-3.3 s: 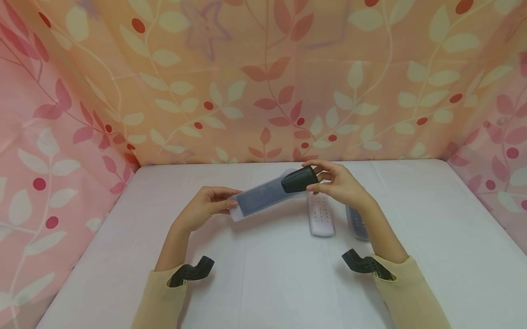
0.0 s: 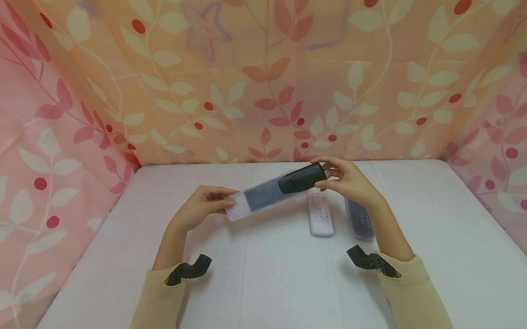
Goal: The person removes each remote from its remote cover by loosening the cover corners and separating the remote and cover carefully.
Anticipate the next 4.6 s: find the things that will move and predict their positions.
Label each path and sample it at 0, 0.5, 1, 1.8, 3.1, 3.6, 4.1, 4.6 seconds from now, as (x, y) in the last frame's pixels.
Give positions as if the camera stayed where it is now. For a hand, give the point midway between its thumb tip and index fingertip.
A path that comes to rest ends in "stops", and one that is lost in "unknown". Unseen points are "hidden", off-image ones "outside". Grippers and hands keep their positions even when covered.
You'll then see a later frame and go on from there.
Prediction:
black remote with white buttons: (285, 186) (287, 186) (289, 185) (290, 184) (295, 181) (300, 179) stops
translucent silicone remote cover: (264, 195) (263, 195) (262, 195) (262, 195) (258, 194) (258, 194) (254, 194) (254, 203)
left hand: (234, 201) (232, 201) (231, 201) (231, 201) (227, 200) (225, 200) (222, 200) (234, 204)
right hand: (314, 175) (316, 173) (317, 173) (319, 172) (325, 170) (329, 168) (333, 165) (328, 167)

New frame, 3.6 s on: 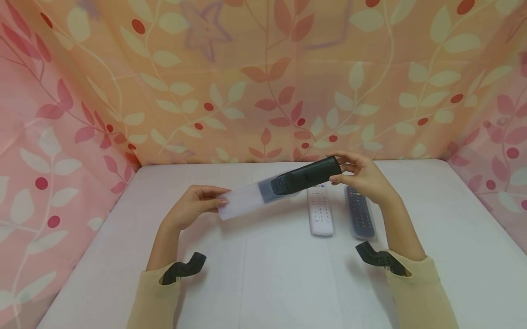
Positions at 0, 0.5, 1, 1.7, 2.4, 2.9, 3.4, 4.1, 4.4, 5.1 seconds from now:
translucent silicone remote cover: (258, 194) (255, 194) (254, 203) (250, 212) (244, 212) (239, 211) (230, 207) (225, 205) (222, 205) (212, 209)
left hand: (225, 200) (222, 200) (234, 204) (248, 203) (242, 202) (238, 201) (228, 197) (220, 195) (218, 194) (207, 198)
right hand: (329, 168) (334, 165) (328, 167) (322, 170) (325, 168) (328, 166) (331, 163) (330, 155) (331, 153) (321, 158)

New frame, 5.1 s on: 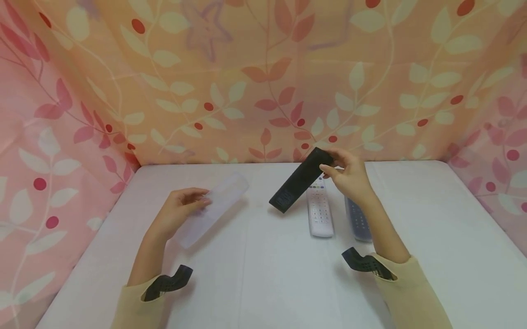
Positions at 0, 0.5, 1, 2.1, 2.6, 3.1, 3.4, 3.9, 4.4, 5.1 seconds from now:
black remote with white buttons: (301, 180) (295, 180) (292, 180) (289, 185) (285, 192) (282, 195) (282, 196) (280, 199) (276, 203) (275, 205)
translucent silicone remote cover: (212, 210) (205, 213) (201, 213) (193, 218) (191, 218) (187, 219) (184, 219) (179, 219) (173, 220) (166, 221)
left hand: (206, 199) (197, 200) (192, 201) (185, 204) (183, 205) (181, 208) (180, 207) (172, 207) (167, 208) (159, 208)
right hand: (321, 159) (315, 162) (308, 167) (301, 174) (296, 185) (293, 194) (291, 200) (288, 206) (284, 209) (279, 217)

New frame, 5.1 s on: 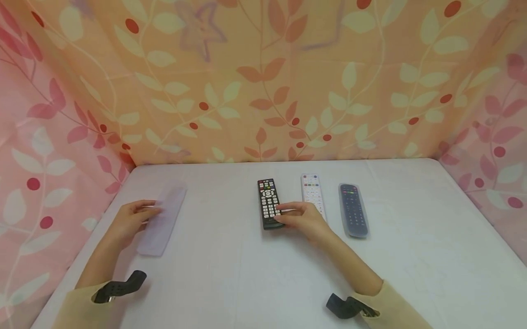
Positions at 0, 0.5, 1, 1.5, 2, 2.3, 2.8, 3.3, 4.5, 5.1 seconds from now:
left hand: (155, 207) (151, 210) (150, 213) (148, 213) (149, 205) (162, 199) (183, 190) (209, 185) (263, 182) (285, 183)
right hand: (275, 215) (273, 221) (273, 223) (276, 221) (278, 217) (283, 213) (296, 201) (309, 192) (326, 184) (328, 184)

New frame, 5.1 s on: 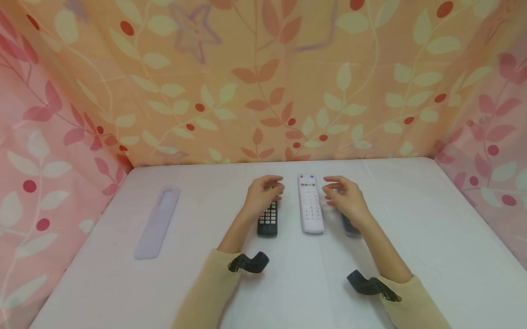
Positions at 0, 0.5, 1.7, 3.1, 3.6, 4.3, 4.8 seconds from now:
white remote in clear cover: (310, 204) (310, 204) (310, 203) (311, 193) (311, 190) (313, 183) (313, 180)
left hand: (282, 183) (296, 185) (302, 197) (303, 189) (303, 189) (304, 183) (303, 176)
right hand: (325, 184) (324, 185) (317, 198) (319, 189) (318, 185) (322, 182) (325, 176)

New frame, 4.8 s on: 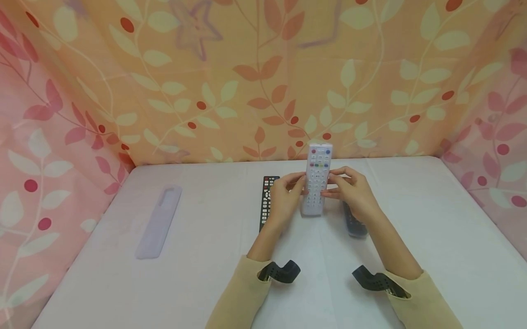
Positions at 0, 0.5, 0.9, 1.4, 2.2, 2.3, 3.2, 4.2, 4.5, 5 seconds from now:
right hand: (329, 176) (329, 172) (330, 173) (331, 176) (325, 176) (325, 176) (325, 175) (321, 169) stops

